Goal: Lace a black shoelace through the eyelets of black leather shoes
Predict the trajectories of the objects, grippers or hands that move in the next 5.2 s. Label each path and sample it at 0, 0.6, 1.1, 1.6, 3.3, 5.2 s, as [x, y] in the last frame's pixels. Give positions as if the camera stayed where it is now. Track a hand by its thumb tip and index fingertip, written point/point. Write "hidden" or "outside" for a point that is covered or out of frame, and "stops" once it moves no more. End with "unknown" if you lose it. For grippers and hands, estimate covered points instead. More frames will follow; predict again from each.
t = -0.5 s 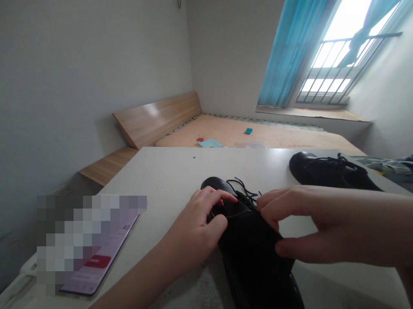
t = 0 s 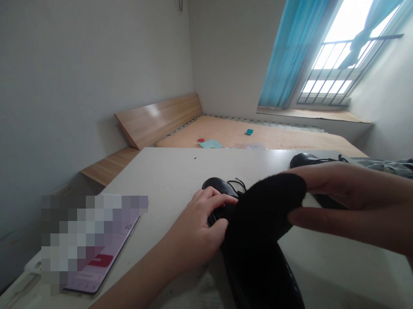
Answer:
black leather shoe: [248, 253] [249, 240] [231, 254] [243, 253] [253, 250] [248, 247]
black insole: hidden [342, 179] [240, 219] [238, 217] [232, 196] [232, 196]
black shoelace: [239, 185] [239, 185] [239, 185] [239, 185] [242, 186] [243, 247]
left hand: [223, 220]/[241, 212] [221, 217]/[242, 216] [209, 196]/[223, 208] [225, 206]/[224, 213] [225, 207]/[235, 219] [229, 206]/[231, 200]

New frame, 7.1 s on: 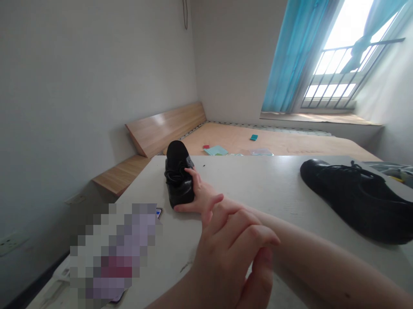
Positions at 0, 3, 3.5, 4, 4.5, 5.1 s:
black leather shoe: [179, 183] [154, 173] stops
black insole: [177, 154] [158, 146] stops
black leather shoe: [358, 200] [256, 267] [262, 257] [273, 258] [275, 262] [269, 260]
black shoelace: [176, 176] [146, 160] stops
black shoelace: [354, 169] [354, 169] [266, 227] [282, 227] [291, 222] [268, 226]
left hand: [260, 245]/[277, 248] [246, 223]/[254, 239] [251, 228]/[256, 237] [255, 235]/[259, 243] [255, 246]/[258, 246] [263, 241]/[261, 244]
right hand: [171, 208]/[181, 168] [297, 301]/outside [277, 209]/[288, 239] [294, 206]/[311, 247] [333, 174]/[356, 200] [278, 235]/[274, 230]

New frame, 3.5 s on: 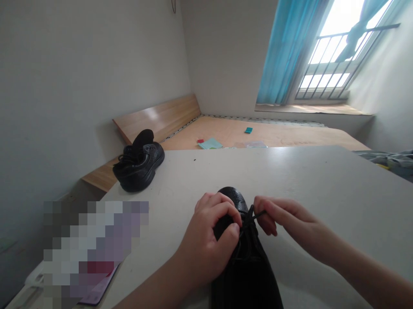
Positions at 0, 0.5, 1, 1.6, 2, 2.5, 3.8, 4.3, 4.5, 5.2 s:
black leather shoe: [242, 253] [256, 253] [257, 256] [250, 255] [249, 255] [247, 253] [245, 256] stops
black shoelace: [250, 221] [270, 220] [276, 214] [251, 220] [250, 238] [222, 238] [267, 258] [258, 247] [255, 243] [242, 226]
left hand: [233, 224]/[237, 232] [237, 230]/[241, 239] [237, 241]/[239, 242] [244, 236]/[241, 240] [241, 247]/[238, 252] [196, 177]/[183, 226] [234, 224]/[235, 233] [235, 224]/[234, 232] [236, 228]/[235, 235] [234, 208]/[226, 235]
right hand: [260, 202]/[271, 232] [276, 199]/[292, 241] [317, 163]/[340, 190] [260, 229]/[256, 224] [260, 257]/[254, 236] [268, 265]/[249, 241] [280, 271]/[281, 270] unknown

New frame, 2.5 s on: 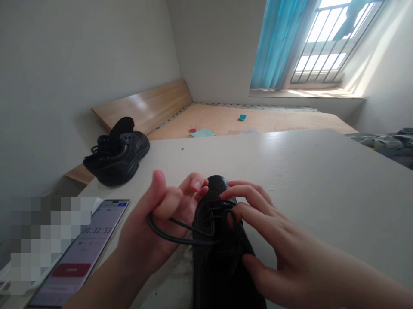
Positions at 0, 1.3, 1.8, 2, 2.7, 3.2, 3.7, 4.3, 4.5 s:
black leather shoe: [225, 247] [225, 250] [225, 251] [225, 250] [223, 253] [226, 252] [225, 254] stops
black shoelace: [197, 233] [250, 248] [241, 238] [237, 234] [222, 217] [193, 216] [203, 193] [236, 212] [236, 217]
left hand: [164, 165]/[153, 223] [215, 215]/[215, 224] [217, 215]/[215, 224] [217, 219]/[216, 227] [212, 199]/[202, 229] [159, 186]/[161, 201] [175, 179]/[196, 248] [217, 217]/[228, 219] [221, 216]/[223, 227]
right hand: [250, 257]/[229, 233] [263, 261]/[264, 261] unknown

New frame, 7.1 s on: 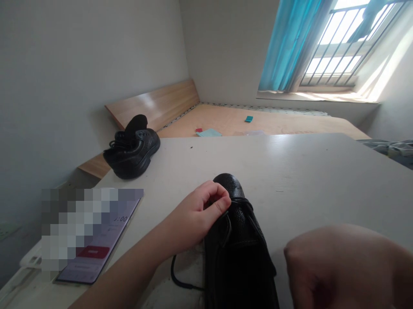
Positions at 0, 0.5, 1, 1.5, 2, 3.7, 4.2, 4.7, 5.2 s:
black shoelace: [237, 206] [231, 198] [214, 179] [236, 204] [251, 211] [231, 214] [238, 243] [246, 208] [235, 201]
left hand: [232, 198]/[226, 208] [207, 172]/[204, 202] [180, 159]/[185, 150] [222, 236]/[198, 260] [217, 201]/[220, 210] [225, 188]/[221, 216] [171, 192]/[181, 224] [170, 160]/[209, 244] [210, 194]/[196, 213]

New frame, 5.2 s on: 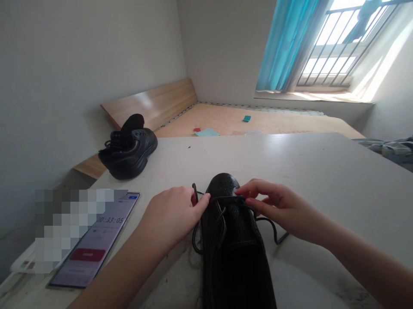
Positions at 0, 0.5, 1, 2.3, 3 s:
black leather shoe: [234, 243] [235, 243] [233, 243] [233, 243] [241, 249]
black shoelace: [232, 201] [246, 200] [231, 158] [235, 180] [258, 193]
left hand: [208, 194]/[193, 214] [233, 205]/[232, 212] [180, 161]/[184, 173] [209, 192]/[204, 199] [233, 211]/[252, 215]
right hand: [242, 199]/[236, 200] [255, 193]/[255, 204] [281, 158]/[288, 181] [259, 178]/[274, 200] [243, 249]/[233, 220]

